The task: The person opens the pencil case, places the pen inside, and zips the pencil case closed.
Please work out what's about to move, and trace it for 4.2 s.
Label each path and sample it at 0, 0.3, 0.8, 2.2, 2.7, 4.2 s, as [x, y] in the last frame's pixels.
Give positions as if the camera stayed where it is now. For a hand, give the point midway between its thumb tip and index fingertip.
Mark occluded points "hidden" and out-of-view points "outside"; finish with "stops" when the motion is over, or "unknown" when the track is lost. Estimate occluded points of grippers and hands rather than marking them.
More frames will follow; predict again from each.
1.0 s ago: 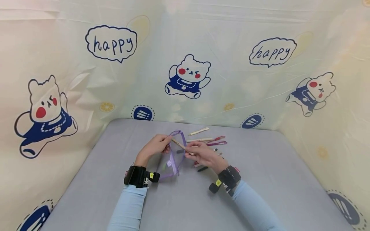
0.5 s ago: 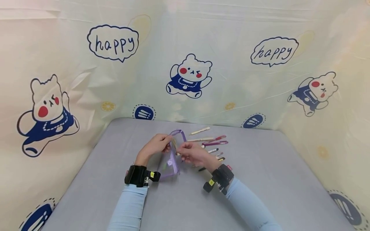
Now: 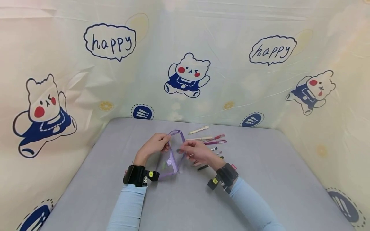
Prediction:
yellow and black pen: [204, 167] [204, 167] [204, 167] [204, 167] [210, 166] [212, 159]
right hand: [176, 149] [183, 150] [193, 154] [205, 162] [205, 164] [205, 160]

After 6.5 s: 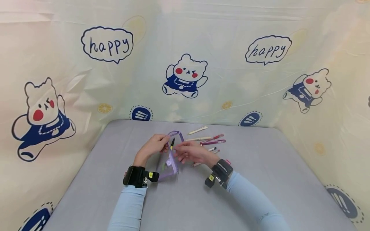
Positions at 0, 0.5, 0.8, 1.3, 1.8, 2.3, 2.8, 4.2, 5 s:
pale pink pen: [198, 164] [198, 164] [198, 164] [198, 164] [198, 164] [198, 164] [201, 162] [201, 160] [204, 157]
right hand: [170, 149] [179, 153] [187, 156] [199, 160] stops

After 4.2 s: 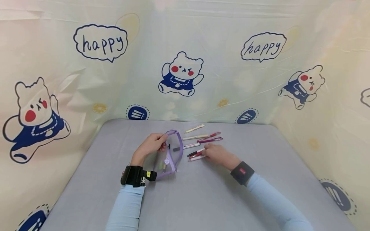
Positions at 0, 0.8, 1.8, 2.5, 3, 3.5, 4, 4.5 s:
pale pink pen: [198, 158] [201, 155] [189, 151] [177, 148] hidden hidden hidden hidden
right hand: [198, 158] [198, 158] [183, 154] [171, 151] [171, 151] [182, 152] [190, 152] [196, 151]

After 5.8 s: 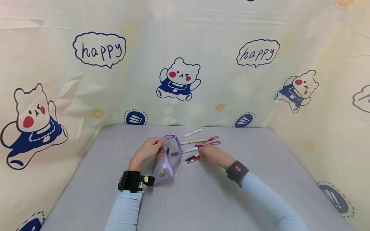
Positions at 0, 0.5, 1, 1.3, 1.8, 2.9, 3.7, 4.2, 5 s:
red pen: [196, 158] [197, 160] [197, 159] [197, 157] [198, 155] [194, 154] [181, 151] [175, 150] [168, 150]
right hand: [195, 157] [194, 158] [193, 157] [195, 156] [195, 155] [189, 156] [175, 152] [169, 152] [178, 148]

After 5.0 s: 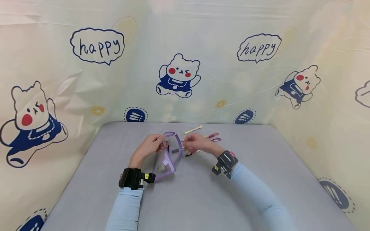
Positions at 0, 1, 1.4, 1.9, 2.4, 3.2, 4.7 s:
right hand: [178, 145] [192, 147] [194, 148] [193, 150] [192, 150] [193, 148] [189, 149]

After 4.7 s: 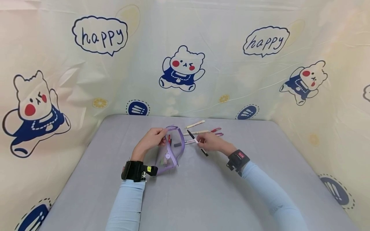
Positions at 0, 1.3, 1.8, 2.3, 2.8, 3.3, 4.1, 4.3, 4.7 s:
black and white pen: [198, 143] [180, 143] [176, 143] hidden hidden hidden hidden hidden hidden
right hand: [192, 144] [174, 144] [168, 142] [166, 140] [172, 138] [179, 137] [185, 138] stops

